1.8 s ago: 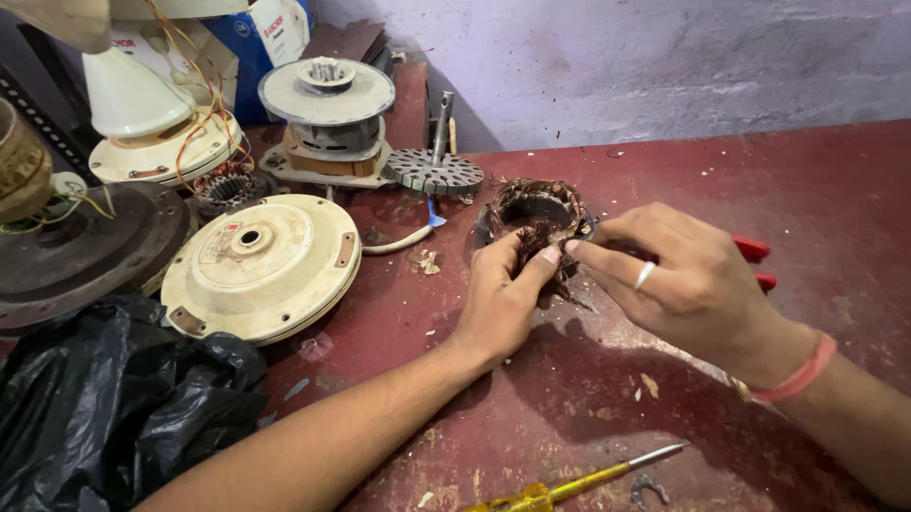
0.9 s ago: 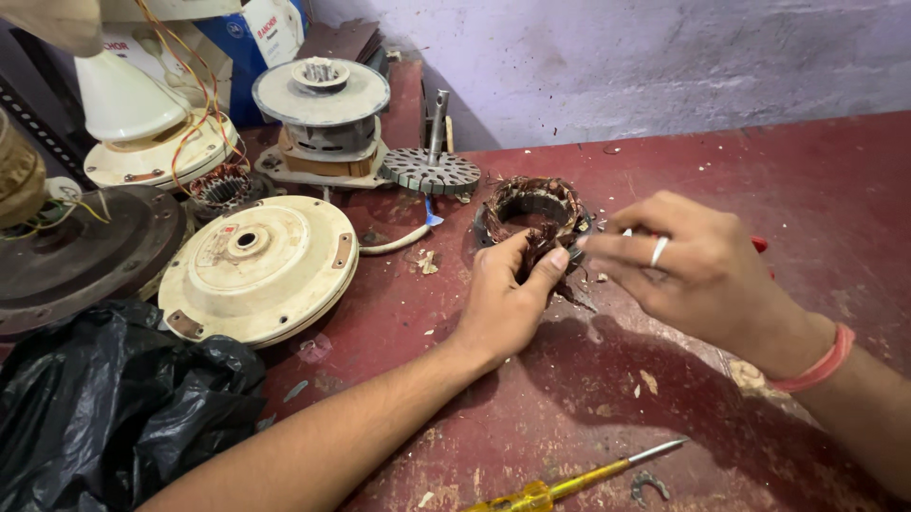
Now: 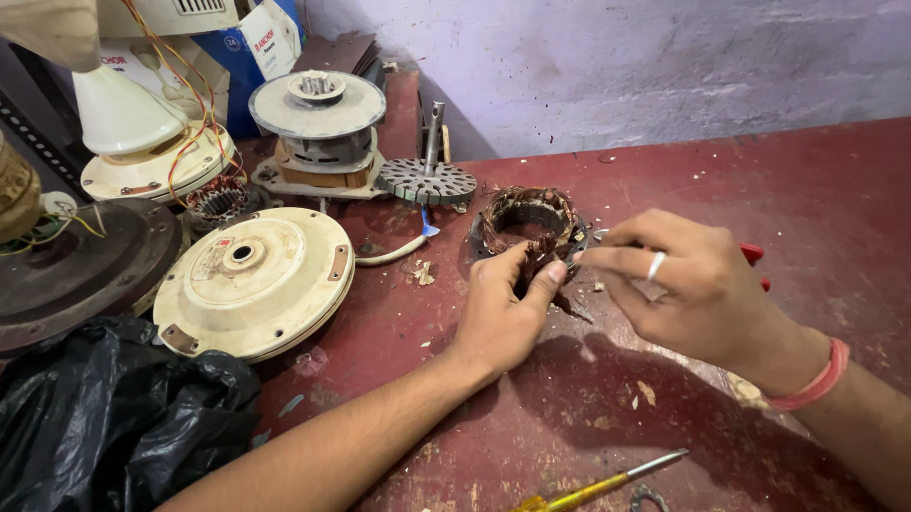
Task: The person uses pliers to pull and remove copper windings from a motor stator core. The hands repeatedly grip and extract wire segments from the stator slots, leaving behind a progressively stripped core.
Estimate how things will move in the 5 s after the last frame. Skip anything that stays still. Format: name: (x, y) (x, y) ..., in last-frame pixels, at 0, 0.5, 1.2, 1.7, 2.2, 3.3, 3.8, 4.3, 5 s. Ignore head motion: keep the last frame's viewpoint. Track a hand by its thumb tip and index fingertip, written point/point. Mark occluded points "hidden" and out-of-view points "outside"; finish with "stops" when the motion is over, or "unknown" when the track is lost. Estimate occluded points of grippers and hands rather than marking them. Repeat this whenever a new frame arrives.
right hand: (600, 274)/(584, 257) (576, 289)/(578, 285) (580, 304)/(571, 273) (587, 270)/(579, 288) (585, 292)/(565, 274) (580, 291)/(575, 267) (590, 284)/(584, 294) (589, 285)/(580, 262) (592, 274)/(591, 285)

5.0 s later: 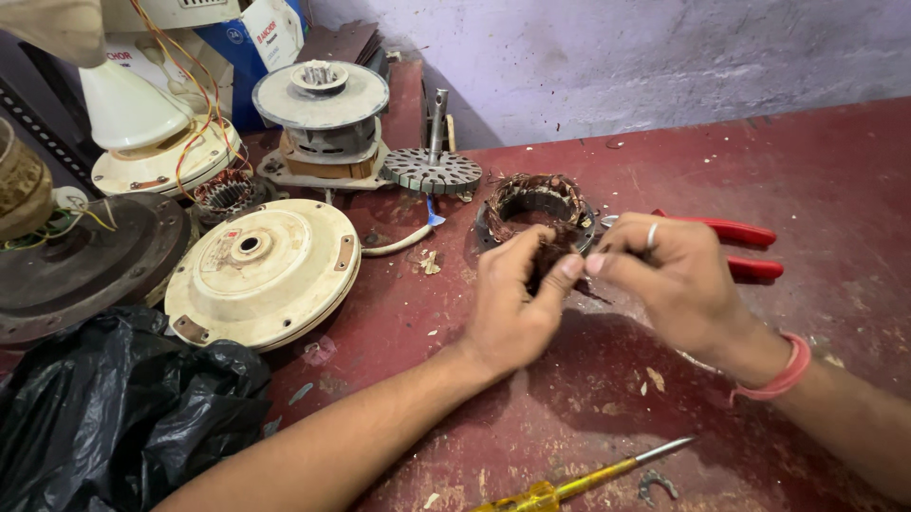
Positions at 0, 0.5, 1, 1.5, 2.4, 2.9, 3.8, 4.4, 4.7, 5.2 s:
left hand: (577, 254)/(567, 255) (554, 238)/(552, 240) (563, 248)/(559, 257) (548, 235)/(552, 238) (568, 255)/(560, 256) (554, 240)/(556, 242) (554, 245)/(560, 250) (563, 253)/(559, 260) (548, 242)/(550, 249) (564, 255)/(554, 256)
right hand: (599, 261)/(598, 273) (611, 245)/(610, 221) (584, 275)/(592, 260) (624, 243)/(615, 224) (593, 259)/(592, 270) (587, 258)/(593, 235) (582, 270)/(579, 250) (603, 257)/(592, 269) (584, 272)/(577, 250) (598, 257)/(591, 269)

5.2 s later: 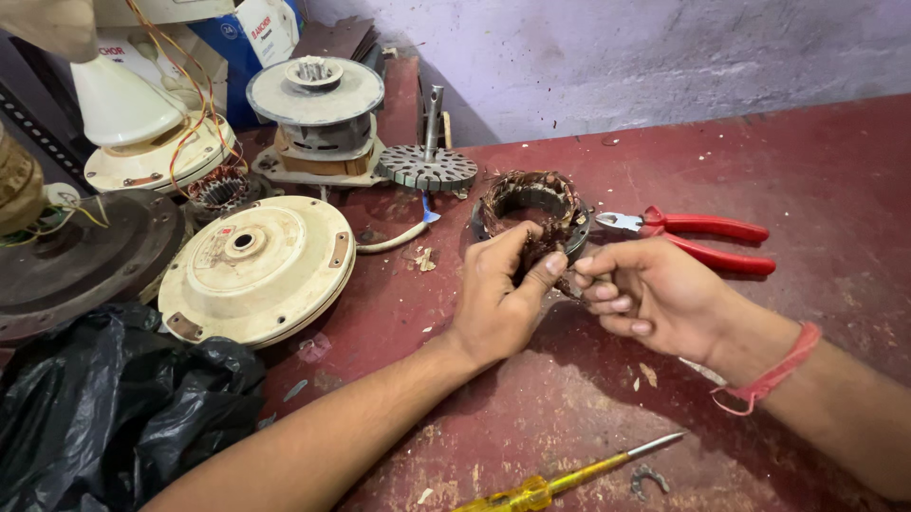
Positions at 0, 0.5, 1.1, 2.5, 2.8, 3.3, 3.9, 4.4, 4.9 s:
left hand: (559, 252)/(550, 253) (540, 236)/(538, 248) (536, 235)/(539, 245) (543, 237)/(539, 255) (557, 247)/(548, 259) (538, 233)/(542, 242) (533, 227)/(536, 238) (536, 229)/(547, 233) (564, 256)/(562, 229)
right hand: (593, 254)/(587, 266) (571, 269)/(570, 246) (595, 261)/(584, 238) (576, 274)/(579, 261) (590, 268)/(581, 258) (579, 276)/(577, 252) (572, 271)/(575, 232) (560, 275)/(554, 240) (563, 269)/(557, 271)

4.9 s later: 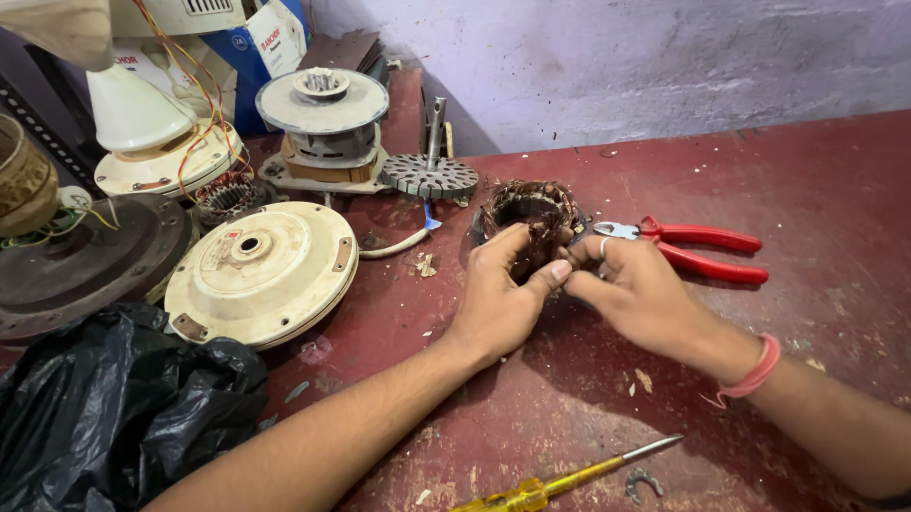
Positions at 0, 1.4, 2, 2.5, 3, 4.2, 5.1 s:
left hand: (563, 264)/(561, 238) (551, 234)/(553, 233) (542, 238)/(543, 230) (536, 229)/(538, 240) (559, 238)/(565, 239) (541, 239)/(557, 240) (536, 260)/(557, 268)
right hand: (562, 277)/(556, 279) (564, 264)/(568, 252) (582, 267)/(579, 242) (563, 264)/(561, 234) (593, 245)/(587, 224) (564, 285)/(559, 274) (577, 289)/(574, 291)

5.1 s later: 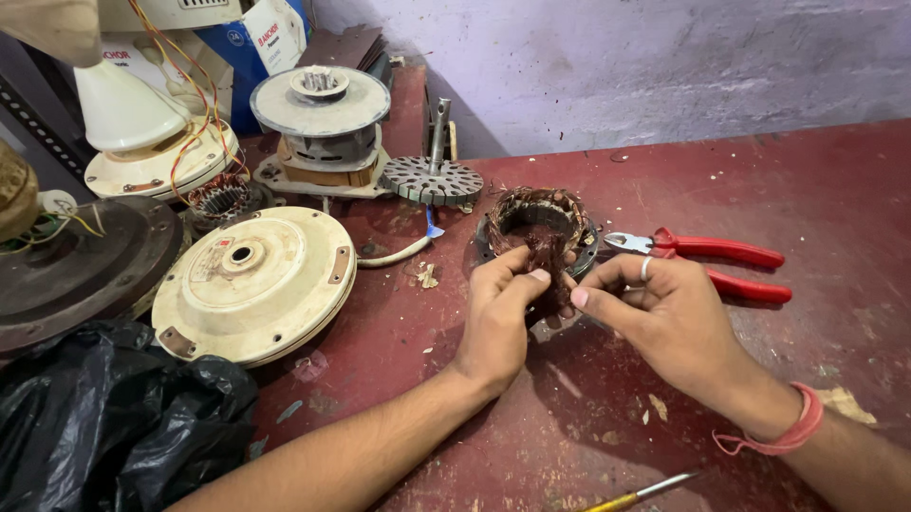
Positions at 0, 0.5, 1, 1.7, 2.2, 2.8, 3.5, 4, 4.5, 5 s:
left hand: (542, 269)/(564, 278) (551, 260)/(563, 263) (554, 262)/(567, 265) (549, 267)/(557, 275) (561, 274)/(568, 271) (545, 261)/(557, 263) (554, 271)/(564, 269) stops
right hand: (583, 299)/(580, 301) (576, 295)/(571, 289) (587, 283)/(590, 264) (589, 293)/(595, 287) (593, 281)/(589, 265) (585, 293)/(578, 264) (583, 286)/(576, 272) (592, 280)/(594, 255) (584, 288)/(563, 265) (656, 226)/(674, 244)

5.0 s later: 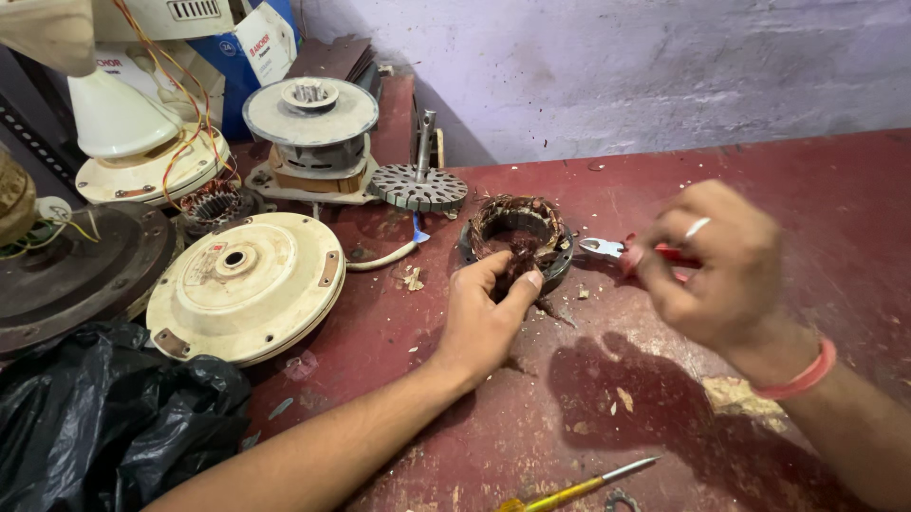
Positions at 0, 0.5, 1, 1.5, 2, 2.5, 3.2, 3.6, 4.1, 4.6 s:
left hand: (537, 276)/(547, 278) (536, 281)/(533, 294) (538, 280)/(535, 295) (557, 279)/(553, 290) (550, 280)/(548, 291) (553, 281)/(540, 297) (550, 277)/(539, 293) (550, 276)/(536, 294) (541, 267)/(548, 272) (542, 266)/(546, 272)
right hand: (629, 232)/(646, 249) (575, 299)/(579, 292) (563, 299)/(561, 287) (587, 300)/(585, 294) (573, 281)/(561, 275) (581, 269)/(575, 257) (580, 266)/(575, 249) (579, 271)/(573, 259) (585, 271)/(584, 283) (569, 288)/(558, 267)

